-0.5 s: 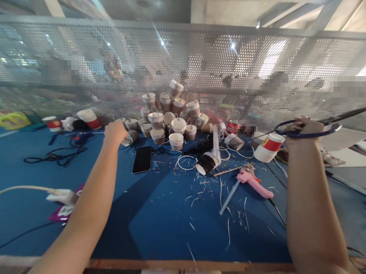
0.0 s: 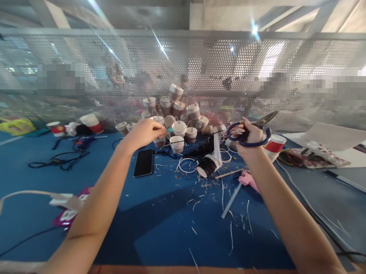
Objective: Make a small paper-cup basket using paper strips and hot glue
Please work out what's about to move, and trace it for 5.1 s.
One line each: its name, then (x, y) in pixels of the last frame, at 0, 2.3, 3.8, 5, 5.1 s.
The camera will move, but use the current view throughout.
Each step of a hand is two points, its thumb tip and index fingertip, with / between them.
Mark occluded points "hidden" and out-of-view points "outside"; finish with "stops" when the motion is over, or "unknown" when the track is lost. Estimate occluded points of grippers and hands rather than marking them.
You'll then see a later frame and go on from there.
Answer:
blue-handled scissors: (254, 131) (210, 140) (209, 140) (213, 140) (213, 142)
thin black paper strip: (173, 142) (190, 129) (190, 130) (188, 126) (188, 126)
left hand: (168, 131)/(167, 135) (185, 136)/(183, 146) (188, 136)/(185, 145) (184, 136)/(188, 138) (184, 136)/(189, 138)
right hand: (244, 116)/(244, 122) (207, 139)/(208, 150) (210, 135)/(199, 149) (206, 135)/(209, 149) (205, 137)/(207, 145)

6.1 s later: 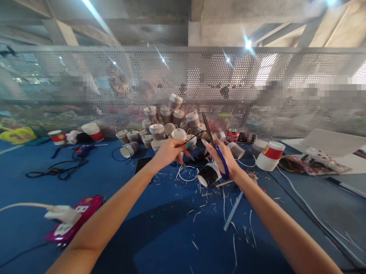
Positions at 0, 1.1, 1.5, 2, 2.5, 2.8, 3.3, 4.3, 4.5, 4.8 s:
blue-handled scissors: (214, 148) (224, 153) (224, 156) (225, 161) (226, 166) (226, 166) (226, 166) hidden hidden hidden
thin black paper strip: (192, 138) (179, 135) (189, 147) (188, 141) (188, 136) (186, 135) (186, 139) (192, 159) (193, 156) (192, 150)
black-wrapped paper cup: (208, 176) (208, 176) (208, 176) (209, 177) (190, 175) (196, 166) (190, 172) (192, 177) stops
left hand: (188, 147)/(193, 146) (177, 141)/(181, 142) (189, 151)/(191, 155) (184, 146)/(186, 151) (183, 145)/(186, 148) (180, 143)/(184, 146) (184, 145)/(186, 149) (199, 162)/(196, 170) (197, 158)/(192, 168) (192, 148)/(187, 160)
right hand: (206, 144)/(211, 151) (212, 147)/(217, 155) (225, 154)/(228, 155) (204, 174)/(217, 167) (194, 182)/(191, 181) (196, 169)/(200, 169) (190, 177)/(192, 177) (195, 155)/(201, 169) (195, 153)/(204, 168) (194, 150)/(205, 165)

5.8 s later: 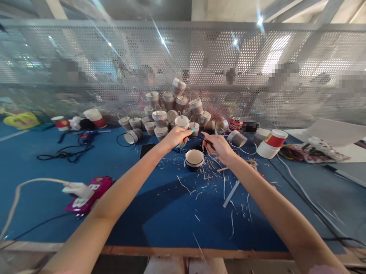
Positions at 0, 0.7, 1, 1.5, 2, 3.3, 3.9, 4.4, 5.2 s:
left hand: (192, 131)/(186, 143) (191, 130)/(191, 140) (189, 130)/(189, 137) (192, 133)/(190, 138) (193, 127)/(193, 142) (196, 137)/(189, 149) (197, 142)/(188, 150) (196, 141)/(191, 148) (194, 140)/(189, 148)
right hand: (202, 131)/(205, 145) (204, 134)/(210, 145) (202, 133)/(209, 145) (203, 132)/(211, 146) (203, 131)/(205, 144) (201, 139)/(203, 150) stops

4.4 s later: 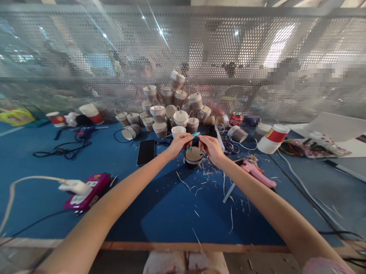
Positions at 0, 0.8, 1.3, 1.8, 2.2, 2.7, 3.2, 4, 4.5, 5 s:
thin black paper strip: (195, 137) (195, 136) (195, 137) (195, 137) (194, 140) (195, 145) (200, 141) (197, 157) (202, 158) (200, 158)
black-wrapped paper cup: (193, 156) (193, 156) (193, 156) (193, 156) (193, 156) (194, 155) (190, 150) (196, 157) (202, 158) (200, 157)
pink hot glue gun: (255, 171) (255, 171) (255, 171) (255, 171) (255, 171) (255, 171) (255, 171) (255, 165) (255, 162) (235, 167)
left hand: (196, 136)/(190, 144) (194, 136)/(188, 144) (197, 139)/(189, 147) (194, 140)/(188, 148) (191, 142)/(192, 139) (189, 165)/(201, 147) (190, 145)/(193, 140) (183, 157)/(202, 149) (202, 173)/(205, 146) (198, 169)/(205, 148)
right hand: (199, 135)/(202, 146) (198, 136)/(201, 146) (197, 138)/(203, 147) (196, 140)/(201, 147) (196, 139)/(201, 147) (202, 137)/(202, 144) (206, 132)/(205, 139) unknown

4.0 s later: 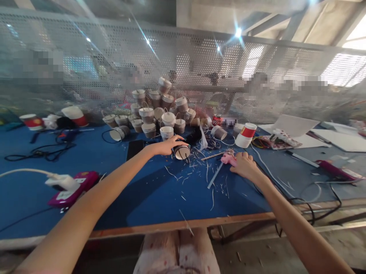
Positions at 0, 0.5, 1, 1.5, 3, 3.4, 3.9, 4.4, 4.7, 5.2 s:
pink hot glue gun: (230, 155) (230, 152) (213, 156) (206, 156) (205, 157) (206, 157) (205, 157) (206, 157) stops
left hand: (171, 153)/(188, 145) (188, 167)/(190, 143) (184, 162)/(190, 144) (184, 167)/(187, 145) stops

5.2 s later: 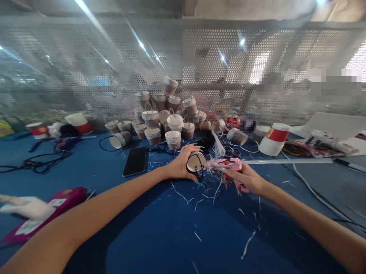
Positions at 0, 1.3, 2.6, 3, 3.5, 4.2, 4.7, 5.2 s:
thin black paper strip: (198, 164) (211, 161) stops
pink hot glue gun: (231, 167) (262, 170) stops
left hand: (197, 185)/(200, 151) (201, 179)/(204, 151) (201, 179)/(207, 153) unknown
right hand: (221, 171)/(222, 178) (210, 175)/(220, 181) (213, 169)/(217, 180) (212, 171)/(218, 180) (211, 172)/(220, 181) (211, 172)/(220, 180) (208, 171)/(219, 181) (213, 166)/(221, 182)

